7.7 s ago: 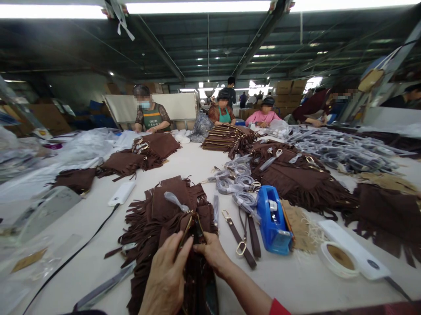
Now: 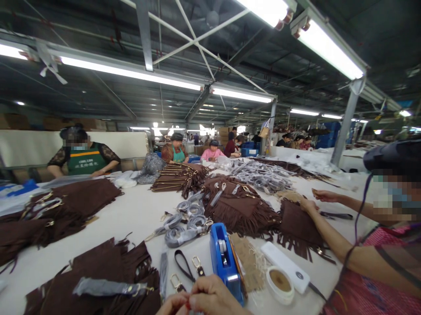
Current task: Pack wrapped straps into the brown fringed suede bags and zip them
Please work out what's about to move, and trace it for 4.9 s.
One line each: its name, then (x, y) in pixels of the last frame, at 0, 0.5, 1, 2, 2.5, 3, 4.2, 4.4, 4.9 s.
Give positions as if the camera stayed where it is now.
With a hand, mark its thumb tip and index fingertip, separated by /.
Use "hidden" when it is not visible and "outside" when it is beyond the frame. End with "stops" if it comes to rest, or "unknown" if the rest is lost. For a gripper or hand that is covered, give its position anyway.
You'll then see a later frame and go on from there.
coiled plastic-wrapped strap: hidden (190, 312) outside outside outside outside outside outside outside
right hand: (195, 304)/(187, 313) (195, 303)/(190, 311) (191, 291)/(190, 302) (187, 294)/(187, 307) (189, 289)/(189, 300) (191, 284)/(191, 294) outside outside outside

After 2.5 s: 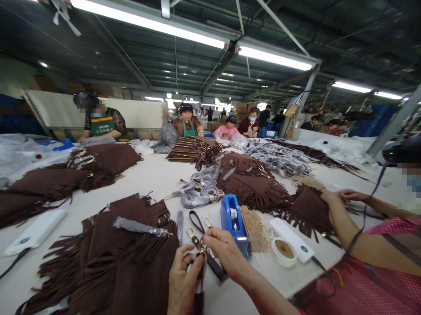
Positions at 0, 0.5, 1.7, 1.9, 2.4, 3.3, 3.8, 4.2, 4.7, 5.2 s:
brown fringed suede bag: (139, 270) (139, 270) (139, 270) (139, 270) (139, 270) (152, 287) (154, 306) outside outside outside
coiled plastic-wrapped strap: (200, 282) (203, 283) (211, 267) (212, 268) (211, 277) (208, 298) (211, 292) (185, 306) outside outside
left hand: (202, 255)/(197, 254) (210, 259)/(210, 272) (204, 263)/(209, 271) (204, 265)/(210, 273) (210, 267)/(215, 272) (187, 305)/(188, 303) outside/(145, 300) outside/(131, 287) outside/(134, 287) (136, 314)/(122, 274)
right hand: (206, 239)/(206, 247) (208, 236)/(208, 243) (233, 280)/(223, 281) (231, 280)/(221, 280) (215, 264)/(208, 262) (213, 257)/(207, 263) (214, 263)/(207, 269) (195, 261)/(188, 269) (174, 264)/(170, 276) (170, 261)/(168, 269)

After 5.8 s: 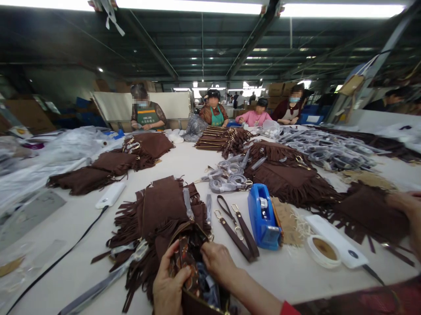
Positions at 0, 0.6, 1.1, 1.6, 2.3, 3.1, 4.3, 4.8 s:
brown fringed suede bag: (185, 270) (179, 272) (181, 282) (178, 285) (177, 287) stops
coiled plastic-wrapped strap: (208, 285) (196, 296) (192, 295) stops
left hand: (188, 266)/(175, 244) (183, 272)/(187, 275) (178, 254)/(180, 251) (176, 253)/(181, 251) (177, 254)/(184, 250) (180, 249)/(180, 255) (187, 249)/(189, 250) (188, 251)/(192, 253)
right hand: (205, 251)/(202, 259) (200, 257)/(196, 261) (198, 261)/(194, 261) unknown

